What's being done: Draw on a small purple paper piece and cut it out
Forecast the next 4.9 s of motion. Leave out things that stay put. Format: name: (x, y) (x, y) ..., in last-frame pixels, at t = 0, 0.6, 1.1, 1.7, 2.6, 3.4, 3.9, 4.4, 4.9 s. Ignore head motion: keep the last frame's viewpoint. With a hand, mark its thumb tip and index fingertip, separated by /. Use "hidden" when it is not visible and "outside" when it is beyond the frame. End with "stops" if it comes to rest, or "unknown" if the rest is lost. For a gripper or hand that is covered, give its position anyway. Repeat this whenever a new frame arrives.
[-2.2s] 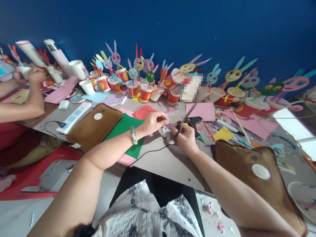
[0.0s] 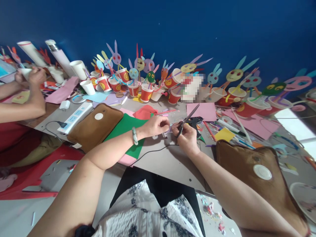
small purple paper piece: (170, 130) (170, 130) (170, 129) (170, 128) (170, 128) (171, 129) (171, 127) (171, 127) (170, 123)
left hand: (167, 127)/(167, 128) (167, 127)/(167, 128) (167, 125)/(166, 127) (167, 125)/(166, 126) (166, 125)/(166, 127) (174, 127)/(174, 127) (173, 125)/(168, 126) (176, 128)/(169, 129) (173, 123)/(165, 126)

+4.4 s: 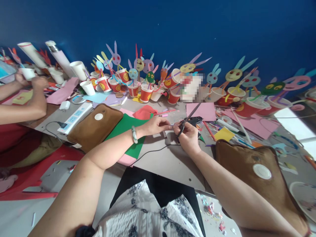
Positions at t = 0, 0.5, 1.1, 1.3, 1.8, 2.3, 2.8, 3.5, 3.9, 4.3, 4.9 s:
small purple paper piece: (170, 127) (169, 123) (168, 126) (168, 127) (168, 129) (168, 128) (166, 122) (167, 127) (167, 129) stops
left hand: (175, 128)/(168, 129) (172, 123)/(165, 126) (170, 129)/(166, 132) (169, 130)/(166, 132) (171, 125)/(167, 127) (169, 123)/(165, 127) (168, 116)/(162, 122) (168, 123)/(165, 126) stops

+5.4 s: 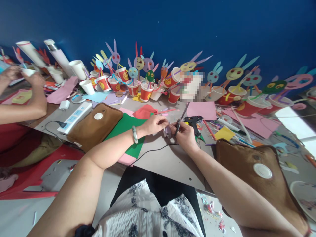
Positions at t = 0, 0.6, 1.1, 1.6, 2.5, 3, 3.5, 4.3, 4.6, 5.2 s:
black-handled scissors: (181, 119) (179, 119) (179, 119) (176, 122) (179, 119) (183, 119) (172, 123) (181, 116) (179, 119) (179, 122)
small purple paper piece: (168, 130) (167, 129) (167, 128) (166, 126) (167, 125) (168, 120) (158, 109) (159, 113) (158, 114) (163, 123)
left hand: (168, 123)/(166, 126) (174, 123)/(165, 126) (171, 123)/(167, 124) (172, 120)/(164, 125) (174, 118)/(165, 122) (176, 124)/(167, 126) (163, 110)/(160, 115) (163, 112)/(159, 117) (163, 115)/(159, 119) (170, 121)/(164, 127)
right hand: (169, 126)/(170, 128) (172, 129)/(170, 129) (172, 130)/(170, 129) (168, 130)/(169, 131) (172, 130)/(170, 130) (172, 126)/(171, 129) (163, 132)/(163, 133) (175, 124)/(174, 125) (170, 126)/(170, 128) (168, 127)/(168, 129)

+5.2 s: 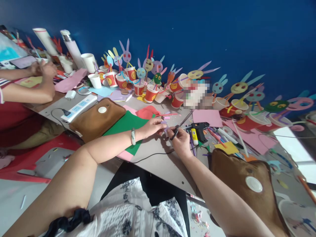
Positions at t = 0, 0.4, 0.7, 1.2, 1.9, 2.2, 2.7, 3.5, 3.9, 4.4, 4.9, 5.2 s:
black-handled scissors: (180, 126) (183, 126) stops
left hand: (171, 124)/(165, 128) (173, 127)/(165, 129) (172, 126)/(164, 129) (169, 125)/(164, 129) (170, 126)/(164, 130) (172, 126)/(166, 131) (174, 129)/(165, 132) (173, 131)/(163, 133) (171, 131)/(164, 133) (172, 127)/(164, 132) stops

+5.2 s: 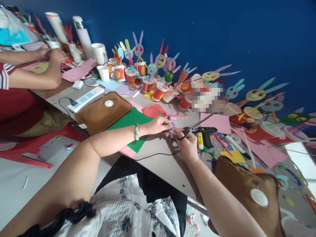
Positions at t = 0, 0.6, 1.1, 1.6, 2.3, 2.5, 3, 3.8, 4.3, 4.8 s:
small purple paper piece: (173, 125) (173, 123) (173, 123) (171, 124) (169, 131) (169, 130) (170, 130) (170, 137) (171, 133) (171, 128)
left hand: (178, 127)/(170, 131) (180, 128)/(168, 131) (180, 128)/(167, 129) (179, 130)/(170, 129) (175, 127)/(171, 129) (172, 125)/(171, 126) (175, 124)/(172, 126) (175, 130)/(171, 132) (174, 126)/(171, 127) (173, 120)/(170, 122)

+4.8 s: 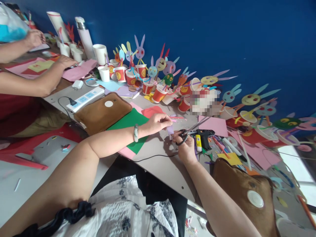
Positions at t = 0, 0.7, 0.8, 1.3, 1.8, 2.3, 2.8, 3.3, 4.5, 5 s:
black-handled scissors: (191, 130) (191, 130) (192, 130) (193, 131) (171, 134) (170, 134) (170, 134) (170, 134) (170, 134) (173, 134)
small purple paper piece: (170, 130) (172, 131) (172, 130) (169, 115) (164, 109) (165, 110) (166, 110) (166, 110) (167, 111) (171, 115)
left hand: (173, 122)/(170, 124) (176, 127)/(172, 128) (177, 129)/(172, 129) (169, 117)/(167, 118) (164, 109)/(164, 111) (165, 110)/(164, 113) (166, 110)/(165, 113) (166, 110)/(166, 113) (169, 111)/(165, 114) (173, 115)/(167, 118)
right hand: (173, 134)/(174, 138) (173, 133)/(173, 136) (174, 133)/(174, 136) (176, 132)/(173, 136) (173, 141)/(167, 153) (171, 142)/(165, 153) (171, 143)/(169, 154) (171, 143)/(170, 155) (171, 142)/(168, 154) (177, 141)/(167, 152)

